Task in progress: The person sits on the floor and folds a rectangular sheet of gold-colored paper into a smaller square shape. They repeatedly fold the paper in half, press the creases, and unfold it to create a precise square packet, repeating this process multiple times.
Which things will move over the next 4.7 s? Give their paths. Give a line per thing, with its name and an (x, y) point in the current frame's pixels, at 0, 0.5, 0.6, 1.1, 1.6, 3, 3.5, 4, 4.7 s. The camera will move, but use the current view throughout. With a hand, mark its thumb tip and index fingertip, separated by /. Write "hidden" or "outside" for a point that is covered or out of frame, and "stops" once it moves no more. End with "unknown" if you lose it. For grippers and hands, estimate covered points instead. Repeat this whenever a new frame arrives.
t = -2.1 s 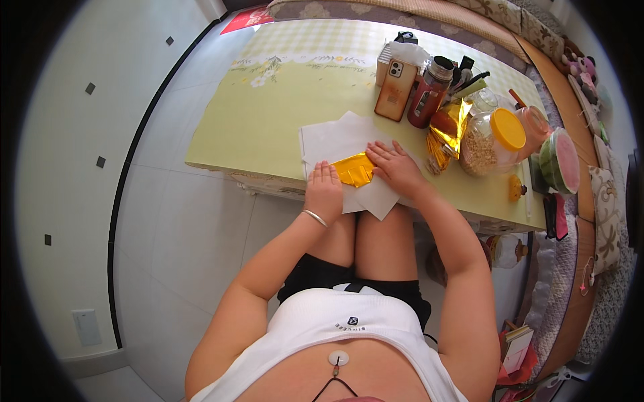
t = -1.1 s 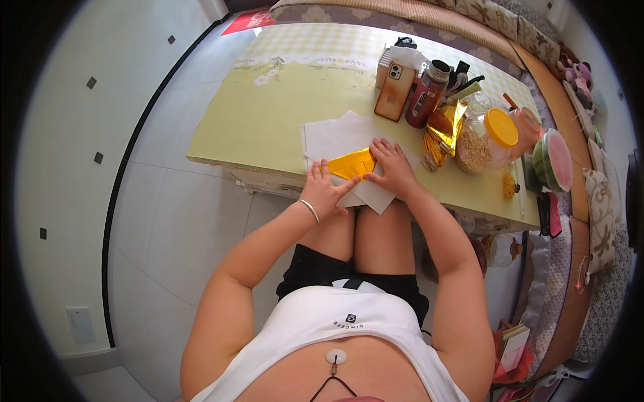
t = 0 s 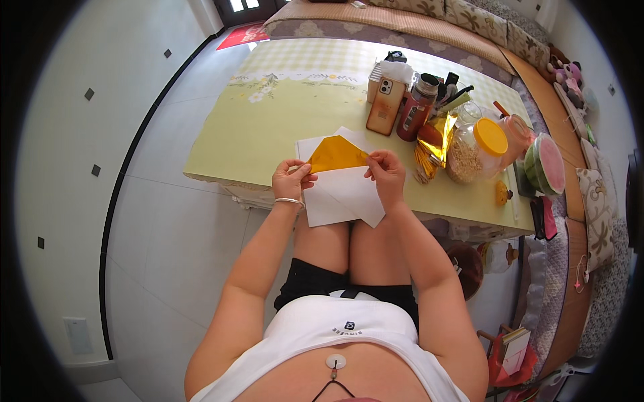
gold foil paper sheet: (336, 156) (342, 165) (343, 169) (388, 148) (432, 147) (437, 131) stops
white paper sheets: (339, 181) (339, 181) (339, 181) (339, 181) (339, 181) (349, 171) (348, 174) (337, 183) (337, 183)
left hand: (306, 164)/(305, 162) (308, 171)/(310, 166) (311, 175)/(314, 169) (357, 167)/(358, 167) (429, 145)/(432, 148) (350, 213)/(357, 186) (331, 197)/(342, 195) (310, 185)/(310, 183) (300, 191)/(296, 195)
right hand: (368, 159)/(369, 157) (373, 171)/(372, 170) (373, 175)/(372, 175) (435, 173)/(424, 167) (428, 197)/(423, 194) (382, 214)/(372, 187) (396, 209)/(387, 181) (368, 183)/(371, 180) (363, 178)/(369, 179)

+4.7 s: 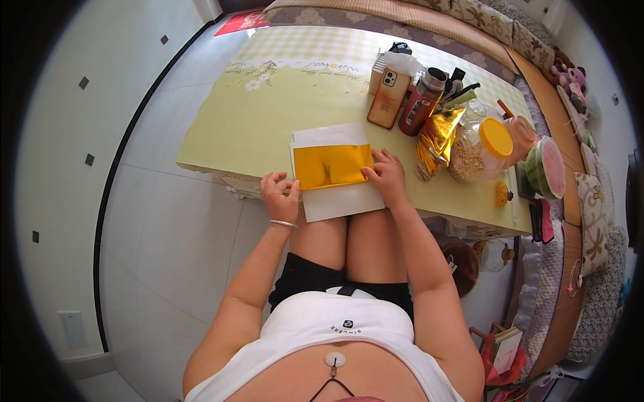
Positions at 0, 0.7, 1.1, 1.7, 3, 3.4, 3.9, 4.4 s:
left hand: (297, 183)/(293, 187) (308, 182)/(304, 183) (305, 184)/(300, 189) (303, 181)/(300, 184) (314, 181)/(328, 160) (319, 198)/(341, 177) (285, 192)/(298, 177) (308, 167)/(303, 154)
right hand: (363, 172)/(369, 173) (368, 170)/(378, 176) (373, 169)/(379, 176) (370, 168)/(378, 175) (371, 169)/(379, 175) (341, 191)/(348, 165) (365, 184)/(375, 163) (365, 167)/(377, 151)

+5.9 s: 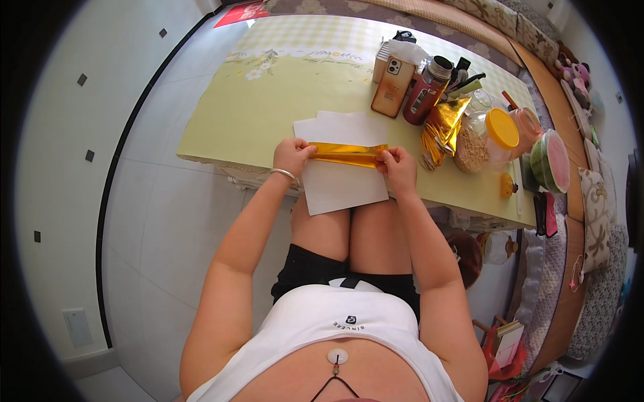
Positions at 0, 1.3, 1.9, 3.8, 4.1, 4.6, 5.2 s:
left hand: (315, 150)/(310, 151) (323, 153)/(335, 144) (293, 164)/(314, 149) (350, 205)/(349, 168) (337, 206)/(341, 182) (318, 178)/(317, 176) (331, 162)/(325, 147)
right hand: (383, 151)/(380, 154) (377, 161)/(384, 160) (376, 176)/(376, 157) (372, 194)/(363, 173) (367, 196)/(362, 175) (361, 177)/(366, 175) (370, 151)/(376, 156)

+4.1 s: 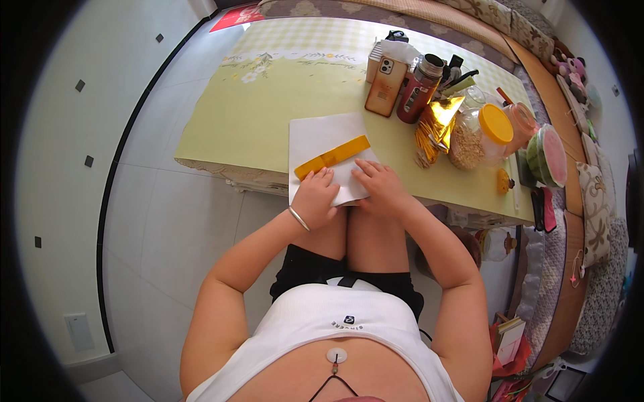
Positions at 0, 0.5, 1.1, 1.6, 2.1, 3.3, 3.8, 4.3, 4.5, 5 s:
gold foil paper sheet: (332, 158) (335, 164) (338, 156) (337, 155) (338, 159) (336, 146) (334, 143) (336, 142) (337, 142) (333, 150)
left hand: (333, 205)/(337, 182) (314, 178)/(313, 177) (327, 162)/(320, 147) (347, 189)/(342, 157) (327, 195)/(323, 157) (344, 170)/(339, 170) (343, 162)/(335, 165) (340, 159)/(335, 163) (339, 161)/(333, 165) (303, 172)/(316, 157)
right hand: (362, 195)/(357, 174) (356, 177)/(361, 174) (365, 151)/(371, 156) (365, 148)/(371, 149) (355, 184)/(358, 158) (356, 171)/(360, 170) (362, 155)/(366, 151) (342, 187)/(348, 156) (338, 191)/(345, 157) (349, 196)/(339, 173)

